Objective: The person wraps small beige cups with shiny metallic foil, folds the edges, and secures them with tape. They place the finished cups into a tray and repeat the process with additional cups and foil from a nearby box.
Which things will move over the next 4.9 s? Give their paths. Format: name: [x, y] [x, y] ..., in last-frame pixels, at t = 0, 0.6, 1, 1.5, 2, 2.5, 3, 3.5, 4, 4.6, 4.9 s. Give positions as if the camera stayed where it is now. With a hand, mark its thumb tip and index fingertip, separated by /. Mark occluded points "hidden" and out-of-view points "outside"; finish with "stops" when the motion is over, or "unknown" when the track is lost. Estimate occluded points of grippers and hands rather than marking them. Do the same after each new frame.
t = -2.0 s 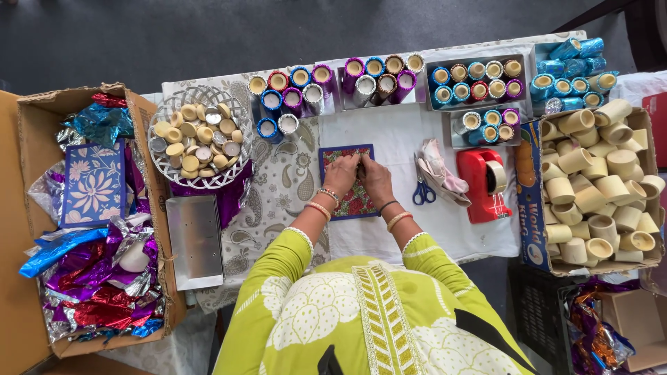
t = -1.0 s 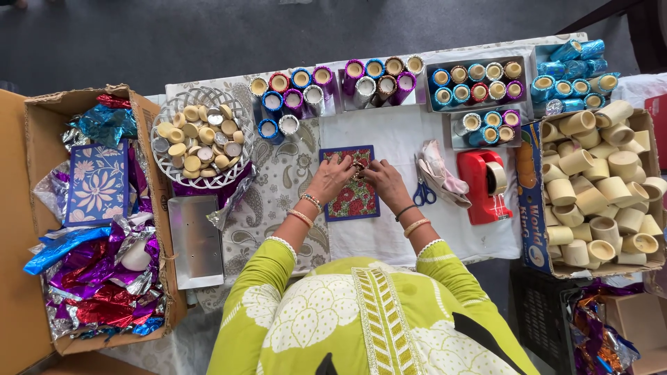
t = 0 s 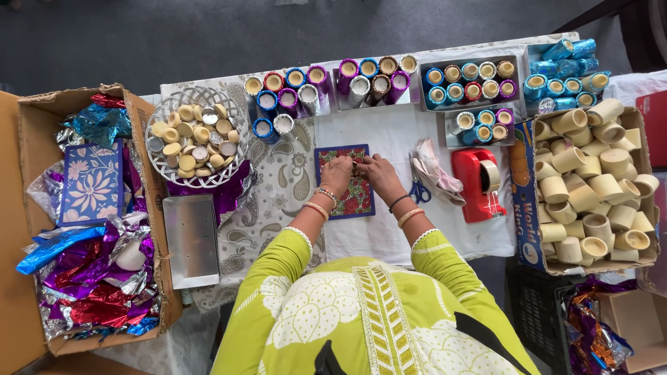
small silver-faced round lid: hidden hidden hidden hidden hidden hidden [268, 158] [351, 170] stops
left hand: [347, 166]/[348, 166] [343, 177]/[344, 171] [338, 175]/[344, 172] [338, 186]/[347, 172] [271, 170]/[274, 162] [235, 143]/[225, 131] [273, 156]/[270, 143] [350, 176]/[353, 161] [349, 179]/[353, 166] [349, 186]/[349, 169] [348, 186]/[349, 170]
right hand: [360, 177]/[358, 174] [360, 176]/[356, 174] [358, 176]/[356, 173] [360, 175]/[358, 173] [369, 186]/[366, 172] [377, 203]/[377, 194] stops

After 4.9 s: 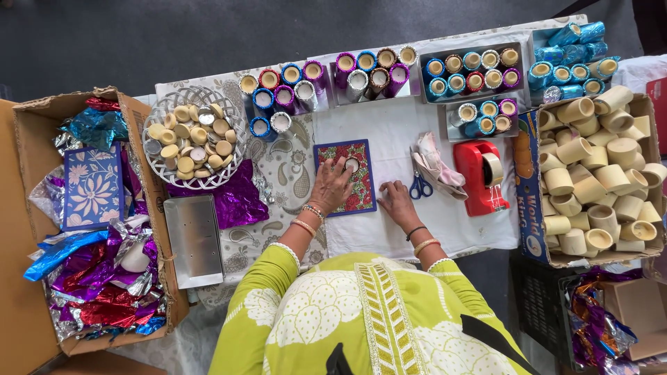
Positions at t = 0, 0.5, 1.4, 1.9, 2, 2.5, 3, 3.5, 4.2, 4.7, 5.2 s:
cup wrapped in brown foil: [351, 167] [351, 167] [352, 165] [417, 139] [439, 134] [469, 131] stops
small silver-faced round lid: [352, 166] [352, 167] [356, 165] [425, 136] [447, 132] [474, 128] stops
pale pink cloth: [437, 166] [437, 166] [437, 166] [437, 166] [437, 166] [437, 166] [437, 166] [437, 166] [430, 164] [435, 196] [435, 196]
left hand: [350, 183]/[350, 166] [345, 184]/[350, 166] [320, 213]/[315, 190] [320, 217]/[315, 195] [320, 217]/[315, 195] [321, 217]/[316, 196] [321, 216]/[316, 195] [321, 217]/[316, 195] [320, 216]/[317, 195] [319, 216]/[316, 194] [327, 200]/[325, 189]
right hand: [378, 201]/[382, 188] [378, 201]/[381, 189] [348, 176]/[348, 148] [407, 146]/[424, 124] [427, 141]/[448, 119] [455, 134]/[482, 117] [453, 134]/[476, 115] [451, 136]/[477, 116] [433, 187]/[432, 170] [545, 173]/[563, 169] [537, 165]/[574, 163]

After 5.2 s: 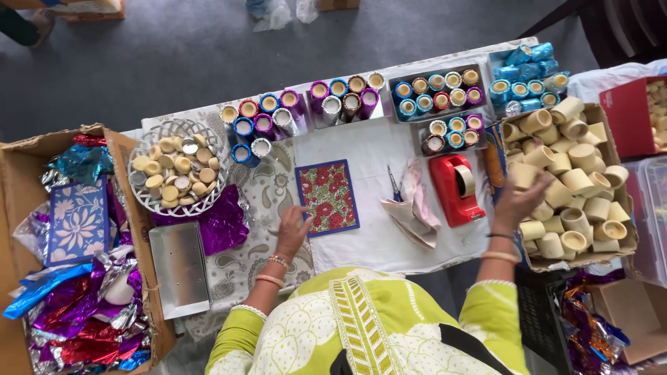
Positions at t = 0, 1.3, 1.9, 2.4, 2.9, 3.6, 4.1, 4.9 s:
pale pink cloth: [414, 208] [347, 220] [343, 201] [321, 194] [323, 204] [332, 207] [341, 199] [338, 250]
small beige cup: [523, 175] hidden [334, 219] [336, 214] [337, 208] [336, 214] stops
left hand: [310, 220]/[307, 209] [344, 240]/[344, 220] [341, 231]/[338, 207] [326, 196]/[328, 181] [352, 217]/[336, 197] [343, 232]/[342, 213] [346, 231]/[344, 210] [350, 225]/[335, 206]
right hand: [504, 175]/[538, 171] [349, 233]/[339, 225] [345, 223]/[337, 214] [316, 204]/[313, 188] [343, 196]/[332, 195] [333, 220]/[336, 210] [376, 189]/[358, 192] [339, 200]/[327, 202]

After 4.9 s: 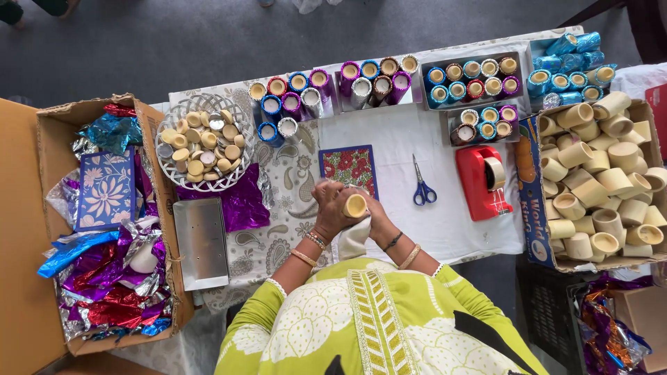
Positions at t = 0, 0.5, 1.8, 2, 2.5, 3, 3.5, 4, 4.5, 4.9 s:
pale pink cloth: [353, 239] [380, 228] [403, 219] [399, 216] [385, 218] [329, 185] [330, 196] [332, 189] [360, 220] [374, 226]
small beige cup: [355, 205] [354, 188] [392, 167] stops
small beige round lid: hidden hidden hidden hidden hidden hidden [328, 200] [335, 201] [350, 202] [369, 196]
left hand: [368, 215]/[354, 194] [366, 198]/[356, 177] [178, 146]/[162, 136] [193, 141]/[179, 125] [204, 138]/[199, 132] [329, 199]/[329, 185] [332, 204]/[333, 197] [343, 208]/[335, 194] [355, 216]/[346, 198] [362, 217]/[353, 194]
right hand: [357, 189]/[345, 190] [385, 198]/[379, 209] [407, 204]/[412, 200] [403, 202]/[408, 200] [393, 198]/[391, 197] [337, 197]/[340, 182] [334, 212]/[335, 198] [352, 190]/[344, 184] [364, 189]/[366, 208] [377, 195]/[374, 202]

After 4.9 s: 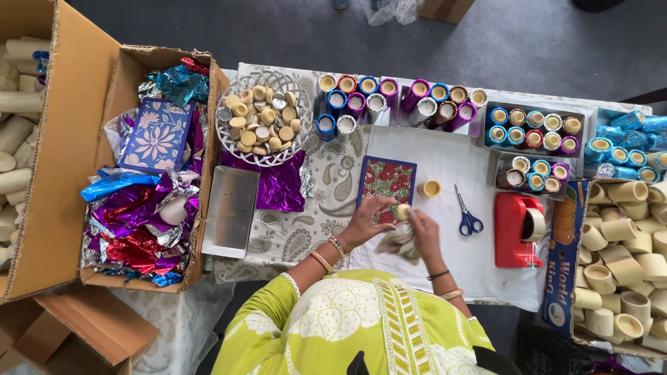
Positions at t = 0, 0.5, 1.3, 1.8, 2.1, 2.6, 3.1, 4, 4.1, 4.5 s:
pale pink cloth: [399, 242] [451, 234] [469, 249] [478, 252] [469, 239] stops
small beige round lid: [403, 211] [459, 197] stops
crumpled blue and silver foil piece: hidden hidden hidden hidden [179, 78] [179, 78] [179, 78] [187, 114] [199, 117] [326, 178]
left hand: [396, 229]/[395, 205] [357, 223]/[361, 219] [296, 210]/[298, 206] [217, 197]/[214, 198] [207, 168]/[204, 166] [207, 94]/[200, 73] [194, 93]/[197, 81] [170, 116]/[172, 118] [180, 119]/[184, 124] [318, 177]/[316, 171]
right hand: [410, 213]/[404, 219] [464, 195]/[465, 203] [475, 222]/[481, 227] [442, 218]/[451, 219] [398, 230]/[402, 231] [385, 239]/[395, 238] [386, 241]/[397, 243] [385, 241]/[394, 240] [383, 238]/[393, 236] [372, 195]/[373, 178]

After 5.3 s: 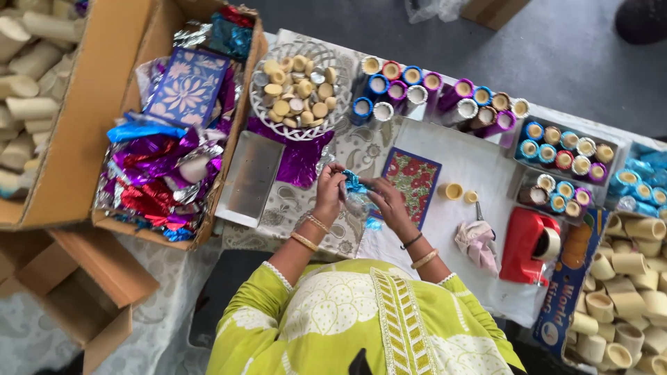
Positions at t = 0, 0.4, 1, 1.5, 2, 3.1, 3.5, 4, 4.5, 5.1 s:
crumpled blue and silver foil piece: [357, 194] [330, 194] [321, 219] [228, 231] [187, 231] hidden hidden hidden hidden hidden
blue and silver foil sheet: [229, 37] [229, 37] [229, 37] [229, 37] [229, 37] [229, 37] [215, 22] [203, 32] [198, 25] [198, 38]
left hand: [347, 175]/[345, 168] [322, 186]/[318, 182] [298, 203]/[301, 202] [224, 238]/[228, 229] [207, 235]/[193, 243] [223, 41]/[234, 25] [224, 48]/[239, 37] [190, 56]/[188, 47] [184, 37]/[190, 31] [202, 69]/[203, 63]
right hand: [370, 195]/[361, 181] [341, 203]/[335, 192] [326, 211]/[318, 198] [324, 203]/[310, 199] [358, 200]/[348, 197] [392, 214]/[386, 211] [394, 218]/[389, 214] [392, 217]/[387, 214] [385, 210]/[380, 206] [238, 96]/[233, 67]

